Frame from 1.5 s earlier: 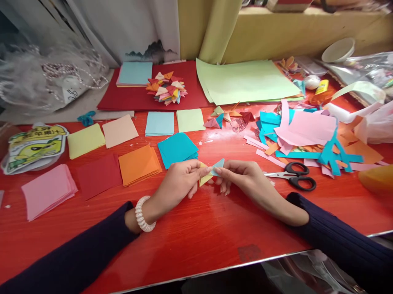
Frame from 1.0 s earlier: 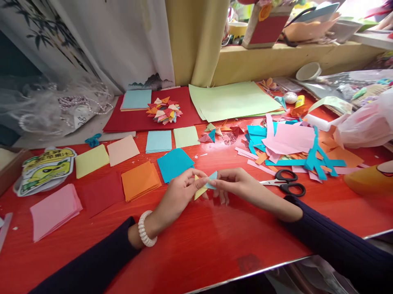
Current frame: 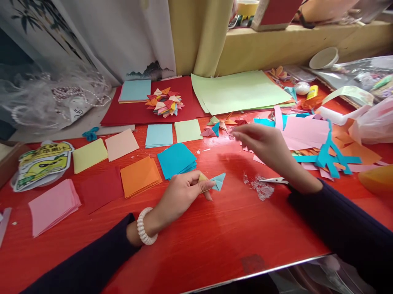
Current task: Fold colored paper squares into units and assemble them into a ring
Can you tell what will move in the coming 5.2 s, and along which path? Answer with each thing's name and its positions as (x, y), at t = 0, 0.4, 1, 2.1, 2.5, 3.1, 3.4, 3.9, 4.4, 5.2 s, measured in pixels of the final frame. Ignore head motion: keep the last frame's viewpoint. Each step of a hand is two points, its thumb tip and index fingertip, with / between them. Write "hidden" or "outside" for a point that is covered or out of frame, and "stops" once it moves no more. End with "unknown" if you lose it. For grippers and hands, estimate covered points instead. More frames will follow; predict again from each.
light blue folded paper unit: (218, 181) (217, 179) (210, 169) (205, 172) stops
peach folded paper unit: (222, 126) (221, 128) (226, 131) (227, 168) (230, 171) stops
left hand: (215, 180)/(211, 194) (216, 179)/(212, 192) (213, 175)/(209, 175) (210, 175)/(211, 178) stops
right hand: (233, 136)/(229, 136) (224, 130)/(223, 135) (222, 134)/(220, 130) (222, 176)/(220, 167) (222, 178)/(219, 176) stops

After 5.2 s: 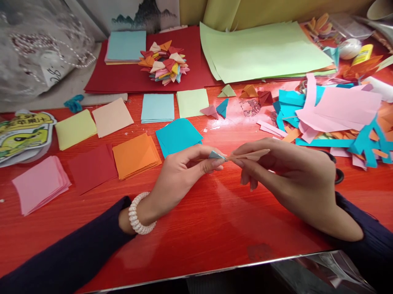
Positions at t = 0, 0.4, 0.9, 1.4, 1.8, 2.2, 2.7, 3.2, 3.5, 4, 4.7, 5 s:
peach folded paper unit: (251, 155) (250, 162) (249, 173) (249, 164) (251, 157) (248, 168) (245, 166) (240, 168) (244, 164) (238, 161) (234, 165) (244, 152)
left hand: (222, 161)/(225, 159) (220, 162)/(229, 154) (221, 162)/(230, 149) (221, 162)/(228, 148) (221, 162)/(229, 151) (220, 162)/(229, 151) (221, 161)/(228, 151) (220, 158)/(227, 150) (222, 159)/(230, 153) (222, 160)/(231, 156) (222, 163)/(229, 161) (220, 160)/(225, 166)
right hand: (239, 164)/(234, 157) (241, 169)/(234, 165) (242, 169)/(234, 165) (239, 165)/(231, 159) (241, 159)/(232, 155) (242, 165)/(235, 158) (239, 165)/(234, 160) (235, 168)/(231, 156) (238, 163)/(234, 158) (240, 163)/(237, 161) (237, 167)/(231, 164) (238, 165)/(235, 162)

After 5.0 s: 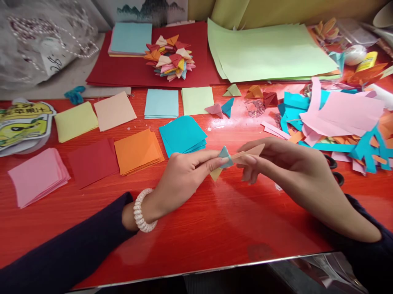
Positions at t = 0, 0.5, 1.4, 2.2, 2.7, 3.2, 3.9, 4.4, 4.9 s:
yellow folded paper unit: (216, 173) (215, 179) (208, 179) (211, 174) (207, 174) (207, 175) (208, 172) (234, 176) hidden
light blue folded paper unit: (225, 158) (224, 160) (214, 154) (210, 152) (206, 150) (206, 149) (205, 149) (220, 157) hidden
peach folded paper unit: (251, 152) (243, 155) (234, 156) (228, 149) (222, 146) (224, 147) (228, 149) (237, 150) (224, 169)
teal folded paper unit: (228, 107) (228, 107) (228, 106) (249, 132) (254, 146) (252, 136) (256, 145) hidden (278, 160)
left hand: (226, 160)/(230, 166) (228, 161)/(226, 171) (228, 160)/(221, 166) (225, 157)/(222, 152) (219, 150)/(217, 146) (222, 152)/(221, 142) (223, 153)/(221, 149) (230, 168)/(226, 157) (233, 174)/(243, 166)
right hand: (244, 165)/(241, 162) (238, 163)/(239, 171) (226, 109)/(222, 102) (254, 135)/(247, 134) (254, 143)/(243, 140) (249, 144)/(240, 141) (257, 144)/(252, 137) (272, 160)/(282, 143) (258, 173)/(259, 159)

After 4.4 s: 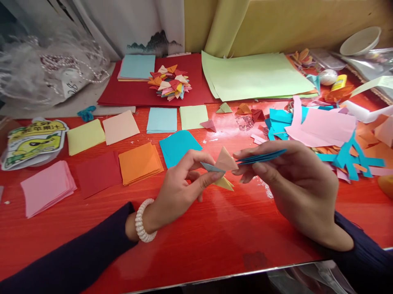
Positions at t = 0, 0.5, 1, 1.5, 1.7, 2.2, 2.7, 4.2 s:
peach folded paper unit: (225, 161) (215, 177) stops
teal folded paper unit: (262, 157) (248, 170) (237, 175) (239, 173) (238, 175) (240, 178) (237, 183) (230, 188)
left hand: (221, 176)/(217, 167) (223, 182)/(231, 175) (221, 180)/(234, 170) (221, 180)/(231, 170) (222, 180)/(232, 172) (222, 181)/(231, 172) stops
right hand: (252, 169)/(256, 156) (243, 181)/(241, 169) (240, 185)/(232, 174) (239, 183)/(233, 171) (242, 182)/(232, 171) (248, 179)/(230, 172) (253, 185)/(231, 173) (247, 185)/(226, 181)

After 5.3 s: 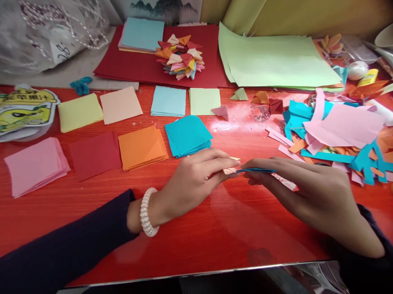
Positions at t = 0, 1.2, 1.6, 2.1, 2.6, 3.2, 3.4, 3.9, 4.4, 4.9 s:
yellow folded paper unit: hidden hidden (225, 185) (224, 185) (224, 187) (218, 186) (215, 187) (213, 183) (216, 187) (218, 188)
peach folded paper unit: (230, 171) (232, 164) (232, 164) (232, 163) (231, 163) (226, 157) (225, 157) stops
teal folded paper unit: (257, 170) (261, 159) (262, 161) (257, 158) (255, 158) (244, 154) (241, 155) stops
left hand: (235, 174)/(243, 167) (239, 171)/(237, 174) (240, 173)/(235, 176) (239, 173)/(236, 176) (238, 172)/(234, 177) (232, 155)/(231, 164) (230, 155)/(231, 163) (231, 152)/(229, 161) (229, 152)/(226, 164) (230, 154)/(226, 167)
right hand: (259, 173)/(246, 169) (260, 171)/(249, 163) (260, 168)/(250, 164) (256, 162)/(247, 162) (251, 167)/(244, 163) (244, 161)/(246, 173) (240, 159)/(246, 177) (241, 156)/(244, 172) (237, 158)/(242, 176) (238, 158)/(242, 175)

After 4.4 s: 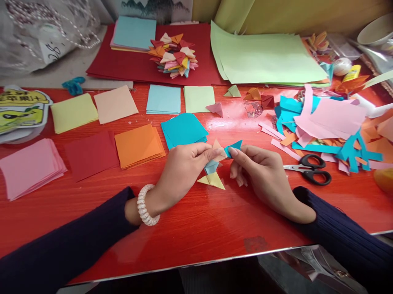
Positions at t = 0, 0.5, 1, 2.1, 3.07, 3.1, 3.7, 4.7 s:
yellow folded paper unit: (212, 180) (214, 181) (211, 181) (232, 176) (247, 177) (249, 176) (248, 178) (242, 180)
light blue folded paper unit: (212, 167) (212, 168) (210, 168) (215, 168) (228, 177) (230, 177) (230, 176) (226, 179)
peach folded paper unit: (218, 150) (217, 151) (216, 151) (208, 154) (218, 165) (219, 165) (222, 167) (221, 169)
teal folded paper unit: (233, 149) (233, 148) (231, 149) (222, 137) (216, 146) (218, 147) (224, 152) (225, 153)
pink folded paper unit: (216, 109) (216, 109) (216, 109) (216, 109) (238, 140) (238, 140) (252, 137) (257, 143)
left hand: (223, 147)/(221, 159) (224, 148)/(221, 162) (224, 148)/(221, 162) (226, 146)/(218, 148) (228, 150)/(218, 155) (229, 150)/(218, 156) (227, 149)/(220, 165) (229, 154)/(218, 170)
right hand: (231, 151)/(236, 169) (231, 151)/(236, 168) (230, 152)/(232, 170) (224, 113)/(226, 107) (244, 142)/(235, 129) (243, 142)/(235, 128) (254, 140)/(250, 123) (246, 153)/(245, 155)

